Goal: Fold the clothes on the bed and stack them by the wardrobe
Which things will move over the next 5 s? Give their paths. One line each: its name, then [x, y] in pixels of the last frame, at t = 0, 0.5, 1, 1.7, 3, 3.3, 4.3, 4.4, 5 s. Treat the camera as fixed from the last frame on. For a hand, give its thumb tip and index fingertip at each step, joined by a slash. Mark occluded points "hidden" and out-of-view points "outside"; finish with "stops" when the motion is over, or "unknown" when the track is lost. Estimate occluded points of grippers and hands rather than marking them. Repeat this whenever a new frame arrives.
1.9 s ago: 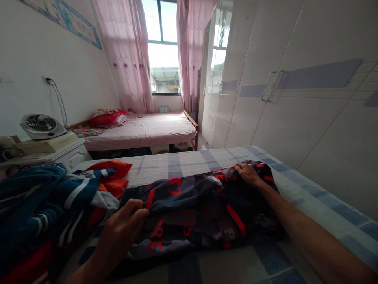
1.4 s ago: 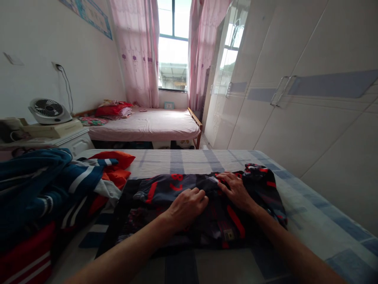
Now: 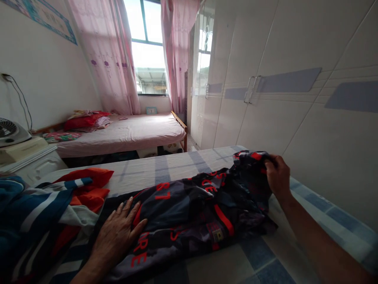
black camouflage jacket with red letters: [189, 215] [184, 219] [185, 219] [188, 222] [134, 242] [141, 237] [178, 233] stops
left hand: [143, 220]/[138, 203] [144, 220]/[138, 203] [143, 217]/[140, 201] [186, 225]/[183, 206] [108, 264]/[118, 254] [117, 204]/[123, 202] [144, 203]/[145, 189] [159, 215]/[161, 193] [160, 235]/[159, 215]
right hand: [262, 163]/[260, 159] [234, 203]/[228, 195] [250, 187]/[253, 196] [249, 188]/[246, 187] [163, 188]/[168, 189] [189, 185]/[185, 184] [198, 181]/[198, 172] [193, 190]/[192, 175] [200, 194]/[201, 191]

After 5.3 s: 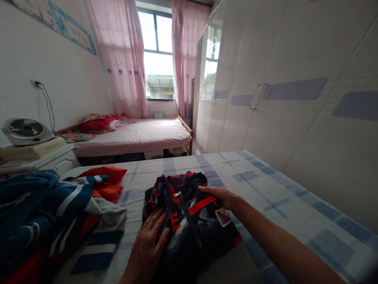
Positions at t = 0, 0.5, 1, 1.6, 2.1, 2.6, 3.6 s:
black camouflage jacket with red letters: [189, 221] [202, 207] [266, 178] [253, 183] stops
teal varsity jacket with grey sleeves: [44, 209] [44, 209] [44, 209] [44, 209] [44, 209] outside [181, 221]
left hand: [166, 228]/[168, 213] [156, 221]/[153, 203] [156, 222]/[154, 207] [157, 220]/[158, 209] [108, 210]/[109, 194] outside/[1, 210] [146, 241]/[154, 224]
right hand: [199, 189]/[198, 197] [212, 180]/[208, 180] [280, 180]/[281, 181] [241, 184]/[241, 176] [214, 200]/[212, 197] [214, 201]/[210, 198] [214, 201]/[209, 202]

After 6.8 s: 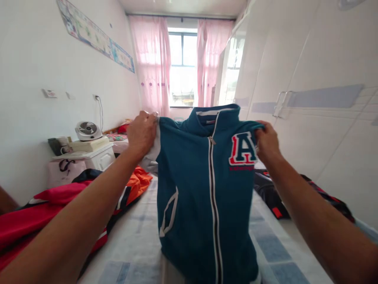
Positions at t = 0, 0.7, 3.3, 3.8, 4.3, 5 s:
teal varsity jacket with grey sleeves: [207, 193] [204, 203] [184, 206] [197, 142] [194, 195] [196, 199]
left hand: [156, 126]/[155, 118] [177, 203]/[180, 208] unknown
right hand: [255, 132]/[255, 125] [231, 210]/[232, 218] [269, 146]/[262, 152] [273, 108]/[271, 111] [260, 206]/[254, 204] [265, 209]/[262, 206]

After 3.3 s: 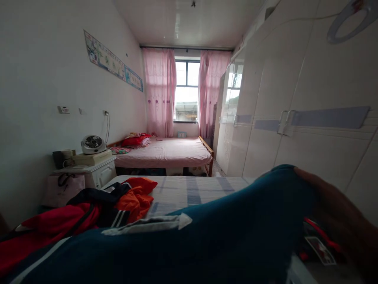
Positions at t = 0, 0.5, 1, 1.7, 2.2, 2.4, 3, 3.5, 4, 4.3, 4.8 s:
teal varsity jacket with grey sleeves: [189, 241] [204, 163] [198, 221] [202, 228] [199, 226] [198, 227] [202, 227] [207, 226] [202, 227] stops
right hand: [284, 172]/[276, 177] [282, 130]/[280, 132] [278, 241]/[270, 237] [285, 246]/[280, 240] [241, 248]/[234, 228] [241, 234]/[237, 222] [241, 237]/[235, 221] [242, 238]/[235, 222] [249, 227]/[244, 212] [252, 230]/[249, 230] [262, 237]/[259, 238]

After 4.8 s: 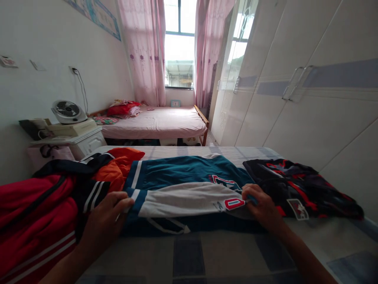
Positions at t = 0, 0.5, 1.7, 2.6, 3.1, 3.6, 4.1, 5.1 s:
teal varsity jacket with grey sleeves: [186, 196] [188, 196] [190, 201] [190, 204] [188, 203] [190, 202] stops
left hand: [127, 206]/[135, 202] [137, 216]/[147, 202] [138, 177]/[145, 173] [160, 186]/[158, 175] [161, 190]/[157, 177] stops
right hand: [247, 201]/[244, 202] [234, 203]/[225, 203] [238, 167]/[235, 166] [217, 160]/[217, 164] [216, 165]/[218, 166] unknown

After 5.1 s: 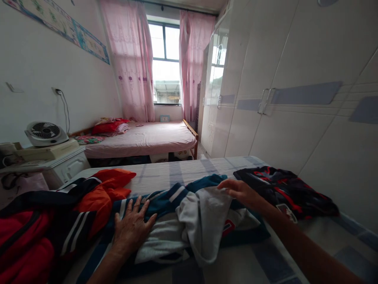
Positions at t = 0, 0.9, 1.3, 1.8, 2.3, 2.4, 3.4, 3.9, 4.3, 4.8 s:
left hand: [152, 213]/[148, 200] [151, 210]/[147, 198] [180, 208]/[191, 203] [151, 200]/[148, 205] [127, 213]/[134, 204] [128, 209]/[131, 201] [197, 227]/[204, 219] [159, 230]/[159, 213] [181, 230]/[181, 211] [194, 228]/[190, 209]
right hand: [227, 193]/[218, 189] [226, 182]/[220, 181] [232, 195]/[222, 190] [228, 191]/[222, 190] [227, 182]/[223, 183] [223, 183]/[217, 181] [203, 192]/[199, 187] [243, 195]/[242, 189] unknown

